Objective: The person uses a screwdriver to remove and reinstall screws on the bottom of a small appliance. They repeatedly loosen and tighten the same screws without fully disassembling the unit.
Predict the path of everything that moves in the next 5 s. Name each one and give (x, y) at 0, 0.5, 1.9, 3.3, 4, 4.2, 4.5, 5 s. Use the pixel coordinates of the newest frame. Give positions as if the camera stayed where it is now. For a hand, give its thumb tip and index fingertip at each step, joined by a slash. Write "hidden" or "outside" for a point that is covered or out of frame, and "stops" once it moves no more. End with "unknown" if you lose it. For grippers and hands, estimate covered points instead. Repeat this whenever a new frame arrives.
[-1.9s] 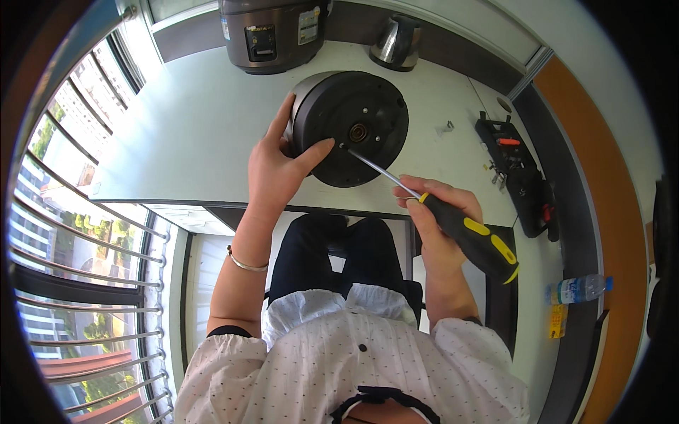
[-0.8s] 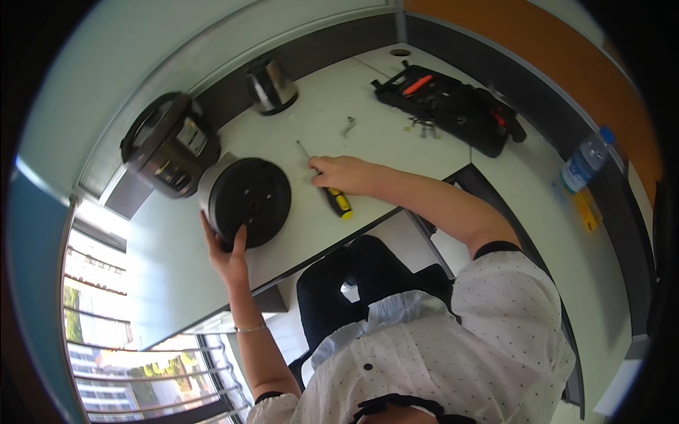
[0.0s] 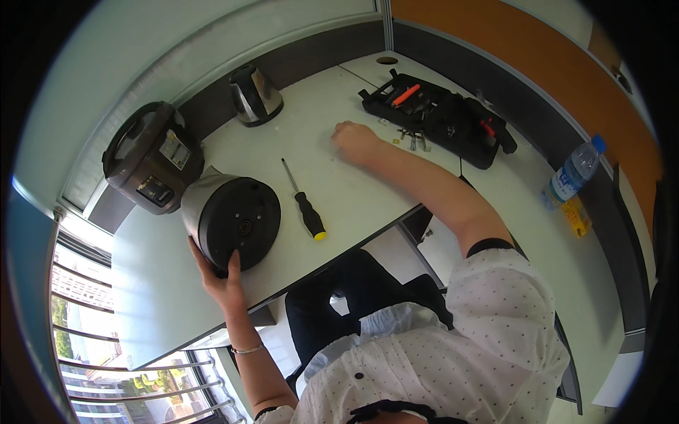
steel electric kettle with black base: (232, 219) (232, 223) (233, 221) (234, 221) (233, 218) (233, 215) (238, 200) (244, 184)
black and yellow screwdriver: (304, 205) (304, 205) (304, 205) (304, 205) (304, 205) (304, 205) (305, 201) (312, 185)
small bent metal piece: (355, 131) (377, 123) stops
left hand: (234, 252)/(192, 238) (232, 256)/(189, 241) (232, 253)/(190, 239) (235, 252)/(190, 238) (239, 247)/(192, 232) (235, 244)/(191, 227) (233, 230)/(195, 215) (238, 212)/(201, 193)
right hand: (347, 147)/(342, 146) (398, 130)/(386, 128) (353, 173)/(339, 166) (423, 149)/(422, 146) (396, 155)/(385, 145) (351, 194)/(321, 192) (326, 201)/(308, 206) (328, 183)/(312, 184)

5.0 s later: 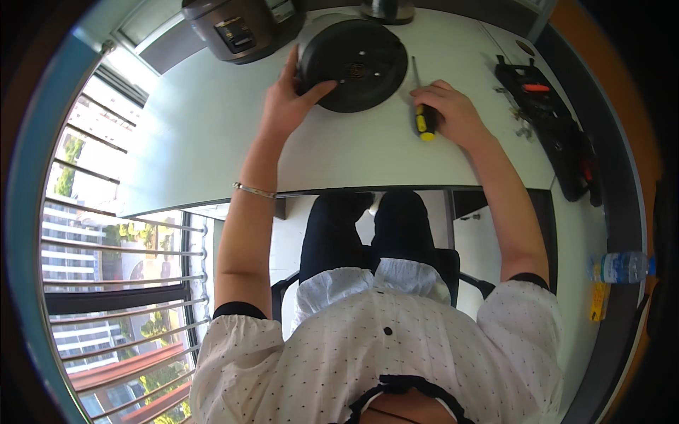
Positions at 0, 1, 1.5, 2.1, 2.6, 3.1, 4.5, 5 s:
black and yellow screwdriver: (422, 104) (436, 105) stops
left hand: (332, 85)/(296, 50) (338, 95)/(304, 52) (325, 92)/(299, 57) (311, 82)/(296, 60) (312, 78)/(296, 62) (318, 78)/(297, 62) (274, 68)/(268, 46) (278, 71)/(274, 49)
right hand: (434, 112)/(421, 102) (448, 102)/(442, 100) (445, 89)/(441, 81) (408, 80)/(407, 49) (414, 86)/(408, 50) (420, 87)/(411, 53) (437, 78)/(427, 60) (438, 79)/(430, 65)

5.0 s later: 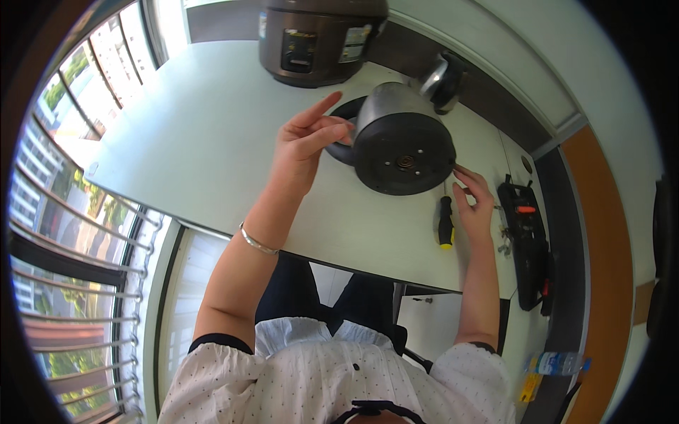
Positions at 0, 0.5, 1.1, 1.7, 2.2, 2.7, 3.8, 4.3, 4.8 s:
left hand: (338, 127)/(338, 96) (327, 129)/(329, 107) (317, 122)/(320, 118) (331, 117)/(316, 122) (336, 117)/(322, 122) (345, 121)/(331, 126) (316, 171)/(306, 163) (310, 183)/(302, 173) (316, 183)/(312, 173)
right hand: (456, 186)/(455, 172) (455, 186)/(454, 173) (450, 177)/(452, 183) (467, 205)/(468, 213) (472, 216)/(471, 222) (473, 217)/(473, 224) (465, 220)/(464, 226) (461, 223)/(461, 230) (464, 227)/(464, 236)

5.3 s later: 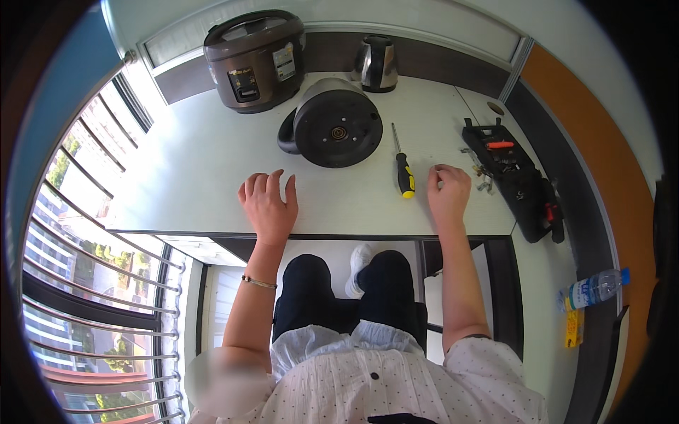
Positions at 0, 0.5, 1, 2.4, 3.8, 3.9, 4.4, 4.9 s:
steel electric kettle with black base: (336, 124) (336, 124) (336, 124) (339, 122) (350, 119) stops
black and yellow screwdriver: (402, 164) (402, 164) (402, 164) (402, 164) (442, 103) (435, 102) (467, 122) (458, 129)
left hand: (290, 178)/(281, 173) (364, 202)/(359, 182) (415, 328)/(434, 314) (319, 133)/(302, 124) (326, 133)/(311, 115) (327, 134)/(310, 115) (332, 132)/(304, 114) (331, 132)/(303, 114)
right hand: (432, 171)/(436, 178) (433, 171)/(436, 177) (438, 172)/(441, 177) (421, 179)/(422, 173) (442, 97)/(456, 94) (444, 96)/(455, 96) (492, 116)/(489, 118) (485, 119)/(480, 116)

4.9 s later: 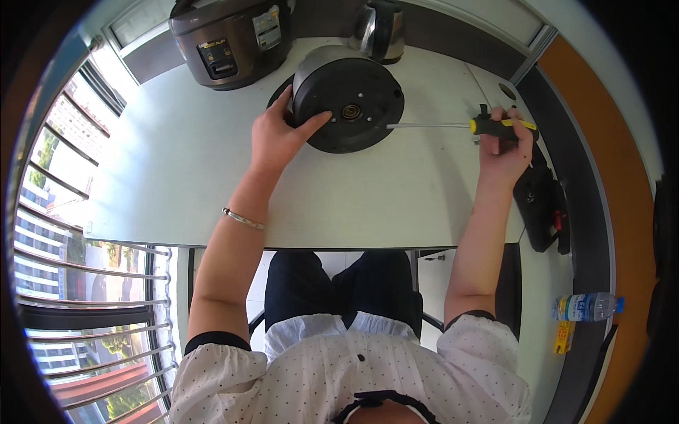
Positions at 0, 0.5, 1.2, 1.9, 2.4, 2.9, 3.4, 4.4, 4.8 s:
black and yellow screwdriver: (483, 126) (442, 136) (421, 134) (473, 135) (465, 141) (460, 147) (463, 145) (462, 141) (463, 127)
left hand: (327, 117)/(291, 92) (330, 122)/(293, 87) (333, 127)/(293, 83) (333, 124)/(291, 84) (333, 125)/(290, 84) (332, 124)/(290, 85) (333, 124)/(291, 84) (325, 125)/(288, 87) (312, 121)/(286, 85)
right hand: (517, 122)/(510, 115) (462, 129)/(463, 116) (436, 132)/(437, 111) (483, 146)/(506, 131) (473, 155)/(497, 138) (463, 161)/(494, 146) (462, 144)/(481, 124) (436, 149)/(446, 126) (433, 133)/(440, 117)

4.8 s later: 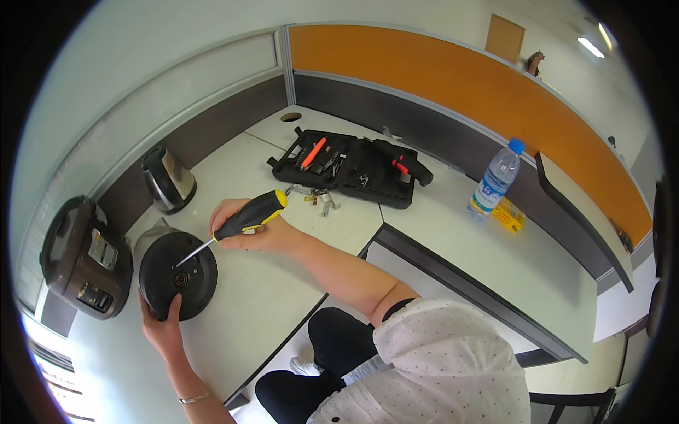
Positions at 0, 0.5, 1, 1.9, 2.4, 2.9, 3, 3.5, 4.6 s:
black and yellow screwdriver: (233, 226) (241, 215) (238, 229) (240, 228) (240, 224) (261, 215) (275, 209) (270, 266) (277, 262)
left hand: (174, 299)/(142, 287) (176, 297)/(145, 288) (171, 294)/(139, 287) (162, 292)/(141, 287) (135, 299)/(140, 298) (139, 296)/(129, 296) (135, 301)/(125, 299) (196, 341)/(174, 339) (206, 294)/(153, 302)
right hand: (222, 251)/(217, 235) (232, 239)/(222, 218) (238, 246)/(228, 230) (240, 245)/(227, 230) (237, 242)/(224, 224) (259, 224)/(249, 211) (269, 217)/(264, 204) (261, 271)/(253, 265) (262, 281)/(257, 261)

